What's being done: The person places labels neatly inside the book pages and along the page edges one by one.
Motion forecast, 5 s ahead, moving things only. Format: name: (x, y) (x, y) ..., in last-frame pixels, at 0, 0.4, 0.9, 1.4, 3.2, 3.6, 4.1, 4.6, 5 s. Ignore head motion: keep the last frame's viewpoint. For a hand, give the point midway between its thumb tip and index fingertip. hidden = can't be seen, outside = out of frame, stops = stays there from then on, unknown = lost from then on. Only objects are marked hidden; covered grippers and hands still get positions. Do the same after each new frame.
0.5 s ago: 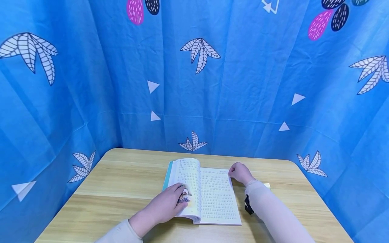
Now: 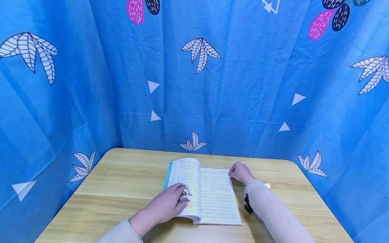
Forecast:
right hand: (227, 176) (228, 176) (228, 176) (228, 175) (229, 169) stops

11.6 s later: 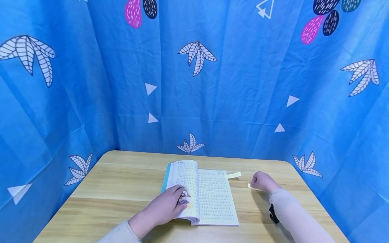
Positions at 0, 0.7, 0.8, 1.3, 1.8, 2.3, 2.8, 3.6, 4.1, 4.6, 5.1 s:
pale yellow sticky label: (252, 186) (252, 186) (252, 186) (253, 186) (252, 185) (250, 185) (246, 185) (242, 187) (238, 188) (235, 190) (234, 191)
right hand: (252, 187) (252, 185) (252, 185) (252, 185) (251, 185) (248, 184) (245, 185) (239, 187) (236, 188) (234, 190) (232, 191)

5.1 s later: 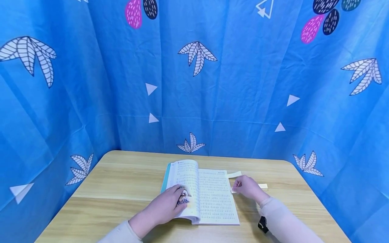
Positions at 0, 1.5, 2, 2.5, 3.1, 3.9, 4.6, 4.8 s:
right hand: (232, 191) (229, 193) (229, 193) (229, 194) (229, 194) (230, 192) (228, 184) (228, 182)

